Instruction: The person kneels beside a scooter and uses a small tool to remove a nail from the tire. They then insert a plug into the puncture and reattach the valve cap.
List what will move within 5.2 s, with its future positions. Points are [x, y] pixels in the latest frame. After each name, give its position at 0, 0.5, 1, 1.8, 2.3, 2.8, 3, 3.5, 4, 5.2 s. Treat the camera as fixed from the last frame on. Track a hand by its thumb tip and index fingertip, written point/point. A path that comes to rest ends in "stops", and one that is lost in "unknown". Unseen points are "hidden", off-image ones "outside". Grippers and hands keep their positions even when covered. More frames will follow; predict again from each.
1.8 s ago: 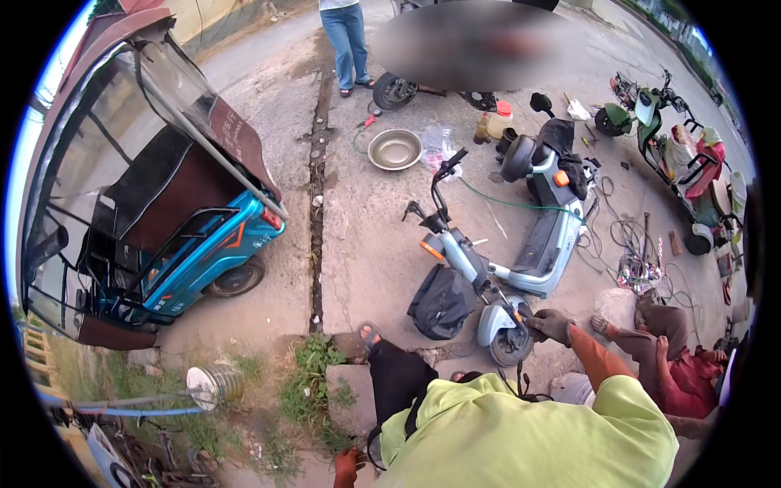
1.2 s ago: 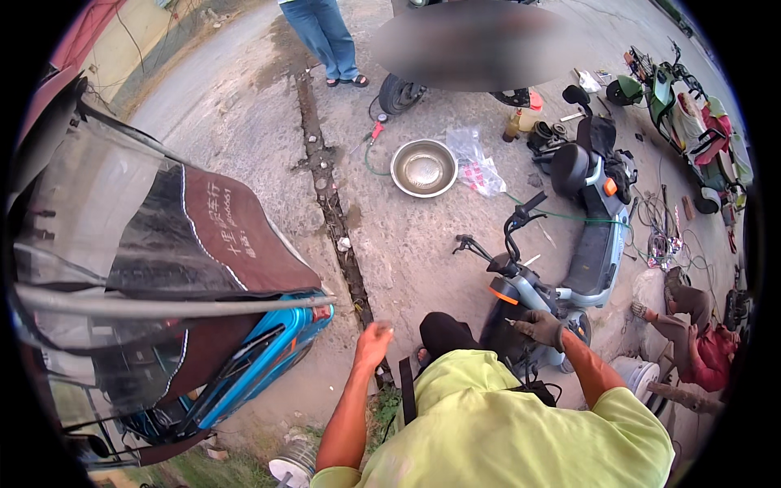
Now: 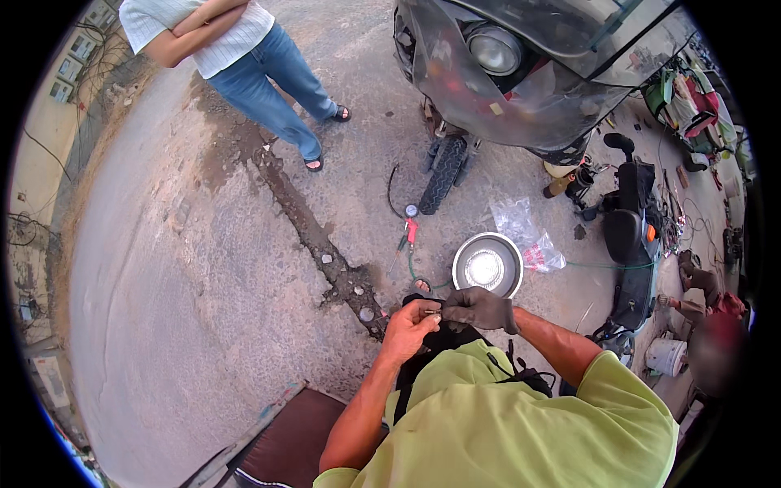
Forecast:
small metal valve core tool: [437, 312] [380, 208] [401, 159] [428, 183] stops
front wheel with black treaded tire: [443, 173] [443, 173] [447, 167] [456, 175] stops
left hand: [436, 309]/[438, 301] [376, 212]/[380, 209] [400, 158]/[400, 161] [426, 183]/[427, 184] [427, 181]/[428, 182] stops
right hand: [445, 313]/[448, 318] [401, 202]/[399, 215] [447, 203]/[443, 205] [444, 199]/[453, 191] [436, 194]/[439, 185] [438, 192]/[440, 186] [437, 198]/[439, 189] [435, 200]/[439, 189] [439, 199]/[442, 190] [440, 193]/[441, 187]

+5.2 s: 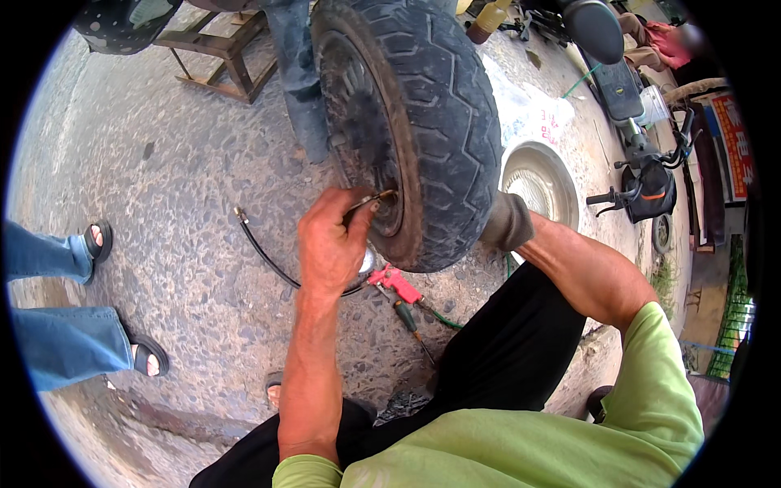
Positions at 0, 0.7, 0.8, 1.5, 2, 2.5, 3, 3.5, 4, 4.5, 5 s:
small metal valve core tool: [365, 201] [359, 201] [360, 200] [366, 200] [370, 197] [367, 200] [368, 199] [365, 201] [359, 211] [371, 192] [381, 192]
left hand: [367, 205]/[364, 196] [369, 197]/[363, 192] [369, 197]/[364, 192] [367, 192]/[360, 206] [367, 194]/[367, 194] [366, 201]/[364, 194] [363, 191]/[366, 211] [369, 203]/[367, 195] [359, 220]/[356, 204] [367, 204]/[363, 194] [374, 197]/[368, 197]
right hand: [429, 197]/[410, 179] [429, 187]/[404, 175] [426, 189]/[403, 177] [429, 192]/[408, 180] [424, 200]/[405, 187] [422, 187]/[400, 184] [422, 196]/[403, 185] [436, 197]/[414, 187] [405, 215]/[378, 199] [417, 202]/[393, 178] [420, 195]/[400, 168]

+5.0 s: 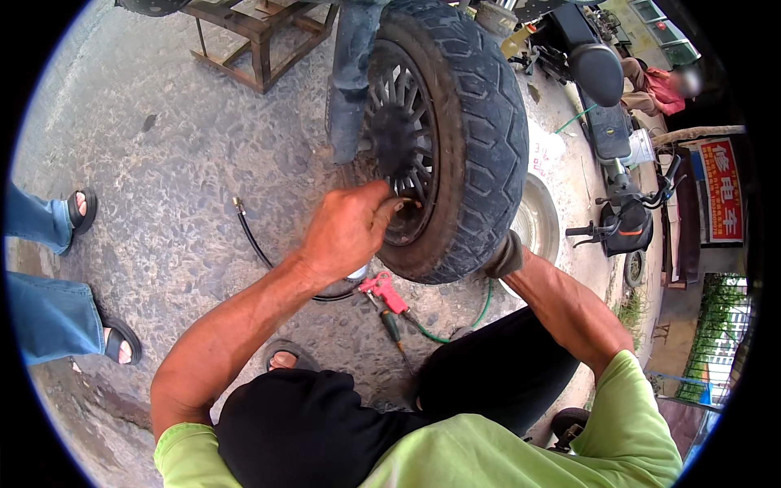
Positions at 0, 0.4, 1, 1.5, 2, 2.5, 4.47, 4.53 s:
small metal valve core tool: [400, 201] [400, 200] [384, 206] [396, 204] stops
right hand: [431, 210]/[415, 182] [421, 214]/[393, 202] [437, 226]/[415, 197] [441, 222]/[417, 201] [423, 228]/[408, 199] [424, 228]/[405, 206] [428, 222]/[404, 206] [434, 221]/[408, 204]

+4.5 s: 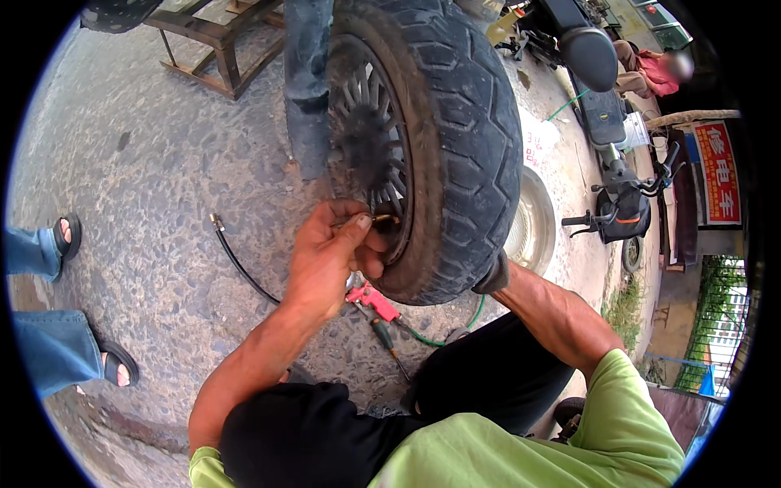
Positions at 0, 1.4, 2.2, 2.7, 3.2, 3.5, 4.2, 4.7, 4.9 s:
left hand: [361, 216]/[363, 212] [364, 219]/[361, 207] [361, 230]/[364, 219] [357, 213]/[360, 227] [352, 235]/[355, 214] [362, 228]/[362, 219] [362, 213]/[360, 226] [362, 216]/[363, 214] [365, 221]/[364, 217]

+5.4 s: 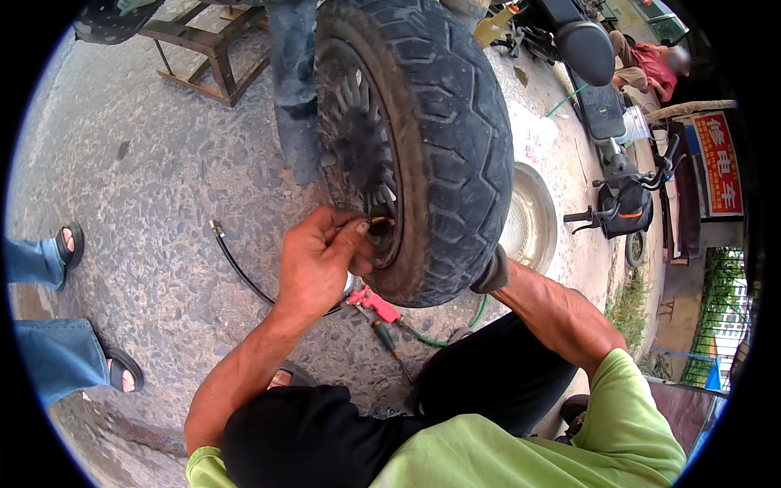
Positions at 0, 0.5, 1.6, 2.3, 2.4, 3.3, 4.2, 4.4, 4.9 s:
small metal valve core tool: [365, 223] [360, 222] [360, 222] [360, 223] [361, 223] [348, 228] [352, 228] [356, 226] [360, 223]

